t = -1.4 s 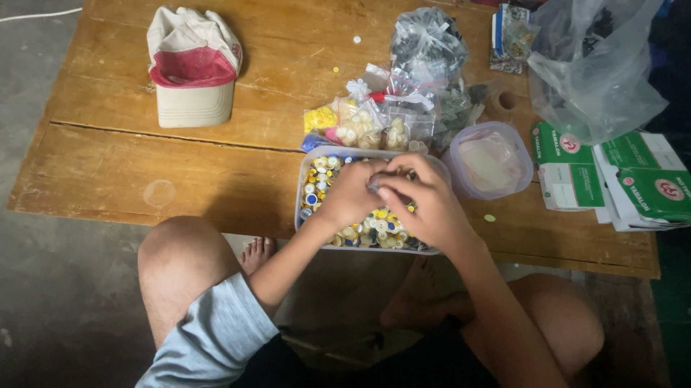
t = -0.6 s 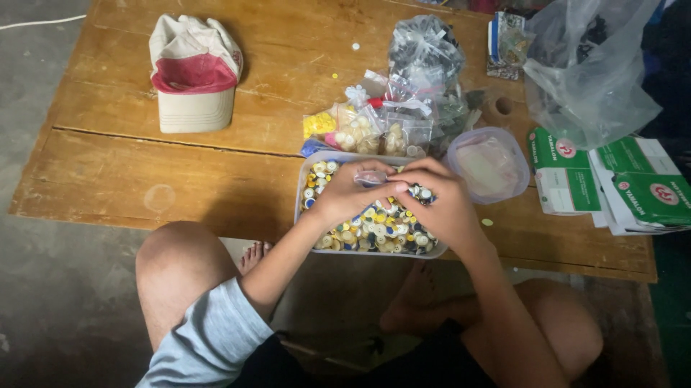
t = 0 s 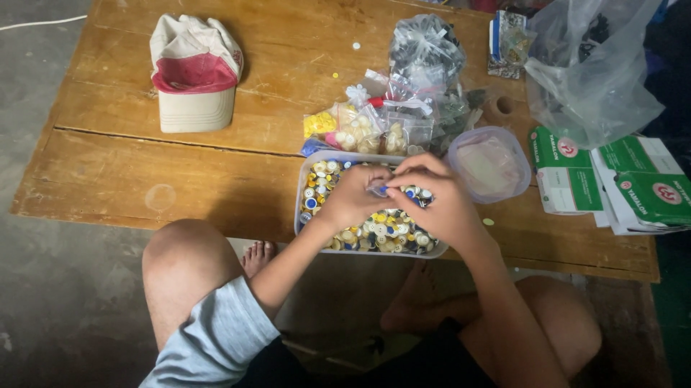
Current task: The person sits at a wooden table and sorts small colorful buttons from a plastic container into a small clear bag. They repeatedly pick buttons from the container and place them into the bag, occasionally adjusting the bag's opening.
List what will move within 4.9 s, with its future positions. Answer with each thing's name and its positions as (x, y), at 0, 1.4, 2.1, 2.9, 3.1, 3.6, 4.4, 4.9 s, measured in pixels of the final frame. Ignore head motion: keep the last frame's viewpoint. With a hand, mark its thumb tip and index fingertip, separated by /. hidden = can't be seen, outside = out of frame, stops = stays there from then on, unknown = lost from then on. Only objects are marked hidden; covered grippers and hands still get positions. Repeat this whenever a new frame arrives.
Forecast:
small clear bag of blue buttons: (377, 188) (396, 181) (366, 159) (371, 177) (382, 184) (383, 188) (372, 172) (362, 162)
left hand: (405, 206)/(397, 193) (408, 201)/(402, 185) (389, 176)/(377, 167) (379, 187)/(380, 185) (378, 192)/(384, 181) (381, 198)/(385, 190) (392, 188)/(391, 176) (385, 179)/(387, 171)
right hand: (394, 192)/(389, 186) (413, 171)/(423, 170) (406, 205)/(406, 195) (399, 196)/(394, 192) (396, 199)/(394, 194) (384, 203)/(387, 193) (390, 188)/(395, 172) (398, 186)/(401, 171)

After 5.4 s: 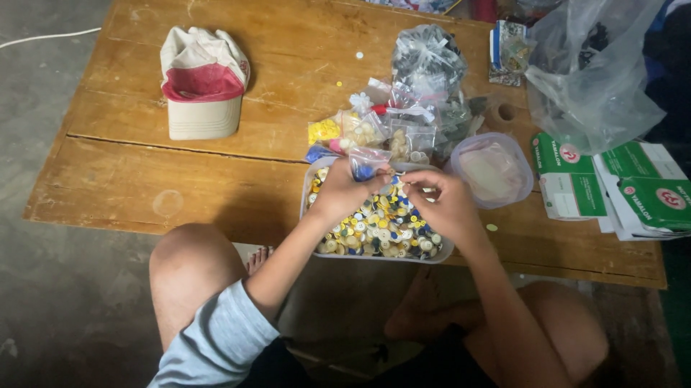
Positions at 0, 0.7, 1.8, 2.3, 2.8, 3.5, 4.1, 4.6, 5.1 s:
small clear bag of blue buttons: (367, 165) (362, 163) (379, 177) (383, 188) (381, 187) (387, 188) (357, 197) (360, 197) (366, 194)
small blue button: hidden (407, 200) hidden (404, 173) (390, 177) hidden hidden hidden hidden
left hand: (391, 176)/(390, 172) (393, 168)/(385, 167) (405, 190)/(390, 169) (398, 201)/(394, 189) (400, 199)/(391, 178) (411, 210)/(389, 181) (375, 213)/(344, 192) (374, 216)/(348, 201) (376, 211)/(350, 191)
right hand: (405, 189)/(401, 177) (412, 197)/(402, 194) (398, 190)/(399, 183) (408, 178)/(408, 169) (398, 186)/(390, 175) (405, 174)/(412, 178) (395, 229)/(404, 217) (399, 220)/(401, 210) (407, 212)/(405, 207)

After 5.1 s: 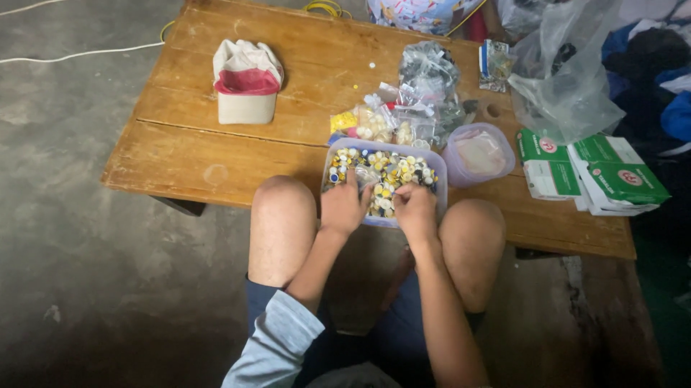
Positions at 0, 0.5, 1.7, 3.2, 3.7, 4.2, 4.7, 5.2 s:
small clear bag of blue buttons: (365, 178) (364, 184) (349, 176) (354, 181) (350, 184) (352, 189) (360, 195) (362, 196)
small blue button: hidden hidden hidden hidden (391, 205) (397, 204) (389, 193) (393, 187)
left hand: (372, 189)/(353, 178) (375, 185)/(360, 184) (362, 179)/(352, 185) (375, 174)/(361, 186) (368, 183)/(351, 183) (368, 191)/(354, 184) (377, 198)/(366, 193) (376, 201)/(361, 188)
right hand: (396, 195)/(395, 192) (397, 186)/(395, 189) (383, 217)/(379, 218) (380, 204)/(376, 199) (382, 209)/(382, 204) (386, 207)/(385, 200) (383, 199)/(382, 186) (385, 197)/(384, 182)

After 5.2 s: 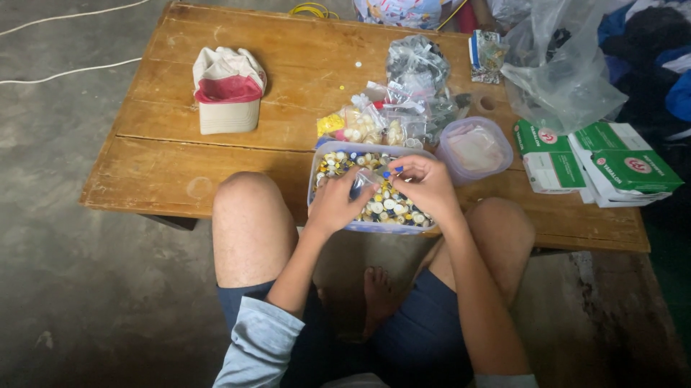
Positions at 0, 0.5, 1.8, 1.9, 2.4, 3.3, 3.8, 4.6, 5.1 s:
small clear bag of blue buttons: (364, 181) (365, 181) (341, 145) (339, 147) (335, 155) (343, 146) (343, 149) stops
small blue button: (398, 169) (378, 176) hidden hidden hidden hidden hidden hidden hidden
left hand: (380, 187)/(362, 172) (378, 188)/(369, 177) (352, 140)/(348, 143) (351, 141)/(347, 143) (335, 134)/(347, 135) (347, 136)/(356, 142) (351, 142)/(355, 138) (355, 142)/(351, 131) (359, 148)/(356, 134)
right hand: (390, 182)/(388, 164) (385, 180)/(367, 171) (392, 214)/(387, 203) (391, 213)/(386, 203) (383, 185)/(379, 181) (390, 209)/(388, 198) (390, 184)/(388, 178) (395, 209)/(394, 199) (393, 201)/(392, 197)

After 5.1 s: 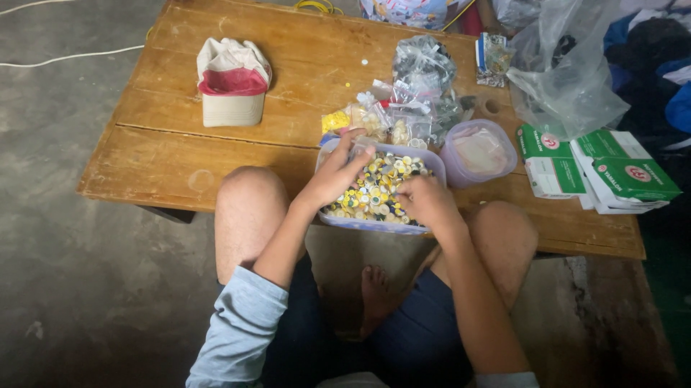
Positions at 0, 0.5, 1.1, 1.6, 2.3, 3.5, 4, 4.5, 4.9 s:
small clear bag of blue buttons: (358, 150) (367, 163) (363, 159) (372, 165) (344, 149) (328, 171) (329, 162) (350, 156) (359, 164)
small blue button: hidden hidden hidden hidden hidden hidden (344, 168) (376, 152) hidden
left hand: (371, 148)/(367, 134) (387, 169)/(388, 151) (384, 168)/(382, 150) (395, 172)/(388, 159) (363, 139)/(363, 142) (327, 182)/(329, 169) (342, 170)/(345, 160) (372, 157)/(369, 150) (381, 169)/(376, 167)
right hand: (399, 202)/(397, 198) (392, 172)/(391, 163) (391, 171)/(390, 159) (401, 162)/(399, 153) (400, 161)/(390, 155) (332, 203)/(328, 197) (351, 173)/(342, 167) (384, 156)/(383, 147) (370, 166)/(368, 159)

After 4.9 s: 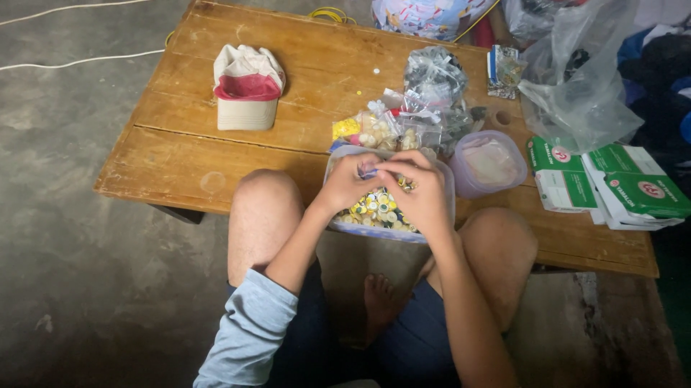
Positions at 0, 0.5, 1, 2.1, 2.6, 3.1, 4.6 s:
small clear bag of blue buttons: (368, 169) (360, 161) (361, 158) (371, 170) (360, 177) (359, 175) (356, 188)
left hand: (390, 175)/(385, 173) (376, 167)/(364, 165) (369, 164)/(367, 156) (376, 171)/(387, 174) (367, 175)/(378, 178) (364, 177)/(377, 178) (367, 197)/(367, 192)
right hand: (380, 171)/(377, 165) (405, 191)/(405, 191) (405, 182)/(407, 171) (394, 184)/(385, 172) (400, 195)/(389, 190) (386, 203)/(380, 191) (383, 191)/(373, 184)

